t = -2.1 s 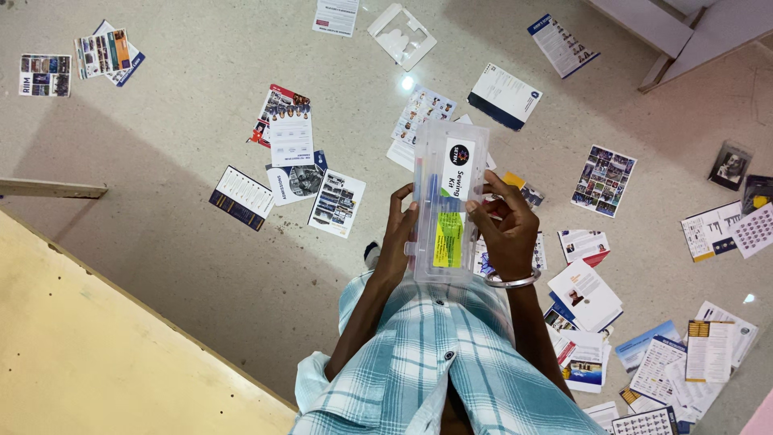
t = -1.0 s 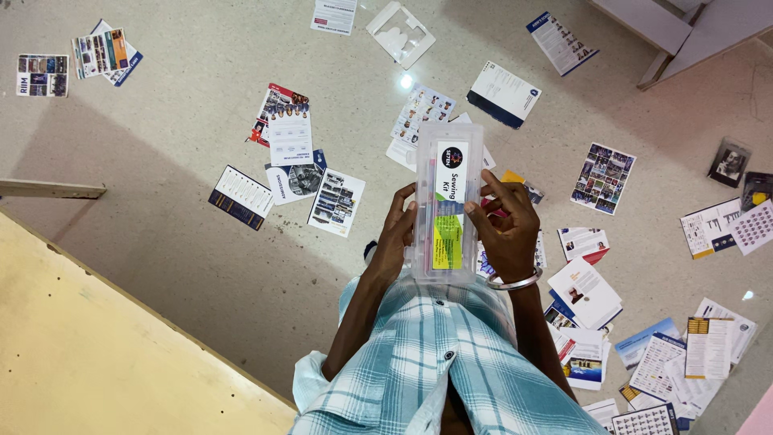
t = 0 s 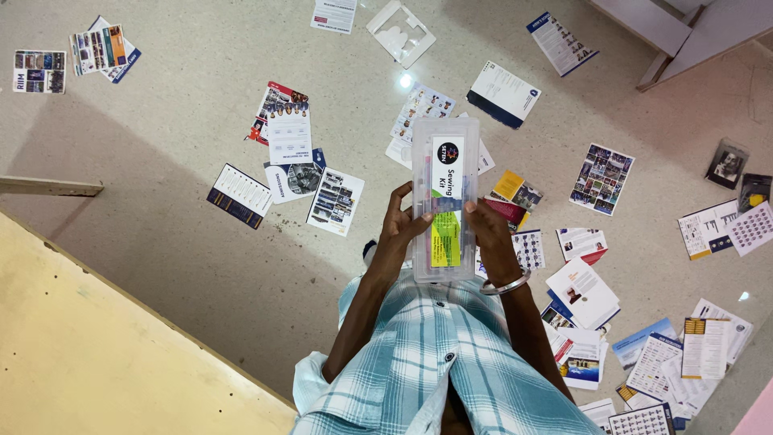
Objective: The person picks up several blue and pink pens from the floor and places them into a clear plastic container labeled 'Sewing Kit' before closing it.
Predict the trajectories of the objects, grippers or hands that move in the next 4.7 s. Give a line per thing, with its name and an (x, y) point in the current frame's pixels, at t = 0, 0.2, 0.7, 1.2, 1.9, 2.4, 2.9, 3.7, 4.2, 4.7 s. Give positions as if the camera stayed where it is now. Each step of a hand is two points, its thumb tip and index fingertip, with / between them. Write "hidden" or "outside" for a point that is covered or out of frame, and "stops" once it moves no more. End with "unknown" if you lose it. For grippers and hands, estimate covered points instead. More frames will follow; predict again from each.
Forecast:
clear plastic 'Sewing Kit' box: (446, 199) (448, 199) (437, 217) (437, 216) (444, 221) (436, 213) (441, 208) (442, 207) (415, 193) (391, 181)
left hand: (432, 218)/(417, 184) (427, 211)/(420, 185) (386, 171)/(400, 177) (387, 171)/(390, 175) (403, 201)/(423, 184) (406, 201)/(419, 181) (412, 201)/(423, 181) (416, 199)/(427, 179) (390, 181)/(391, 164) (360, 176)/(360, 154)
right hand: (471, 207)/(453, 212) (471, 206)/(457, 212) (463, 221)/(450, 223) (459, 221)/(448, 222) (473, 214)/(455, 227) (442, 248)/(452, 195) (452, 245)/(460, 193) (448, 243)/(453, 192) (445, 230)/(449, 186) (425, 252)/(441, 183)

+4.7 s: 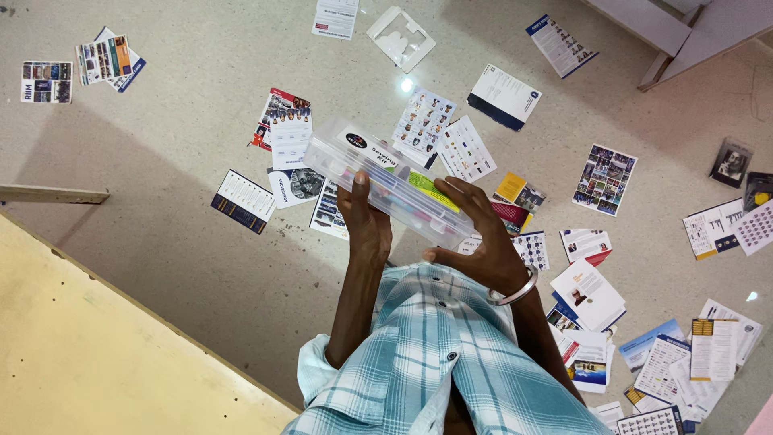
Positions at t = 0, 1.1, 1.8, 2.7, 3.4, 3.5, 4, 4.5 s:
clear plastic 'Sewing Kit' box: (391, 184) (397, 182) (379, 178) (387, 183) (455, 202) (461, 201) (467, 200) (452, 203)
left hand: (361, 179)/(361, 158) (369, 181)/(369, 159) (400, 186)/(384, 151) (419, 193)/(403, 161) (413, 219)/(354, 142) (423, 223)/(378, 144) (432, 221)/(390, 164) (390, 193)/(381, 174)
right hand: (426, 254)/(441, 185) (436, 234)/(445, 186) (424, 230)/(442, 179) (430, 225)/(436, 178) (513, 221)/(500, 190) (520, 220)/(502, 190) (530, 205)/(519, 187) (508, 207)/(507, 191)

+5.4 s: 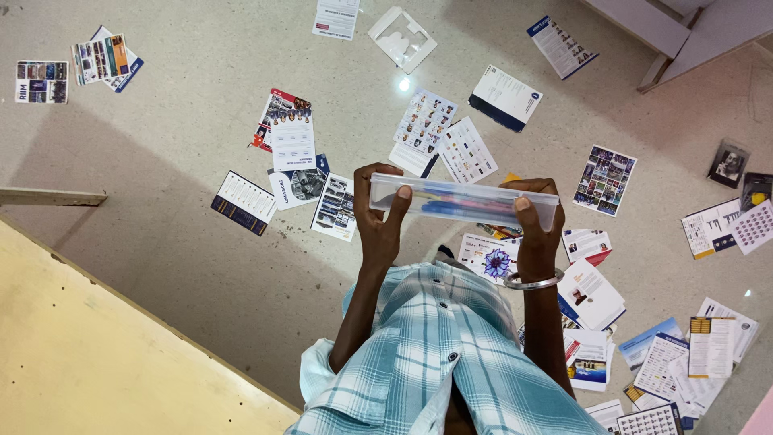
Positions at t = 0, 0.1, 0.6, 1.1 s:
clear plastic 'Sewing Kit' box: (464, 202) (455, 203) (399, 160) (378, 124)
left hand: (406, 190)/(390, 171) (397, 190)/(377, 165) (371, 202)/(365, 175) (368, 165)/(358, 132)
right hand: (521, 202)/(517, 190) (510, 204)/(508, 188) (415, 212)/(446, 183) (399, 195)/(425, 164)

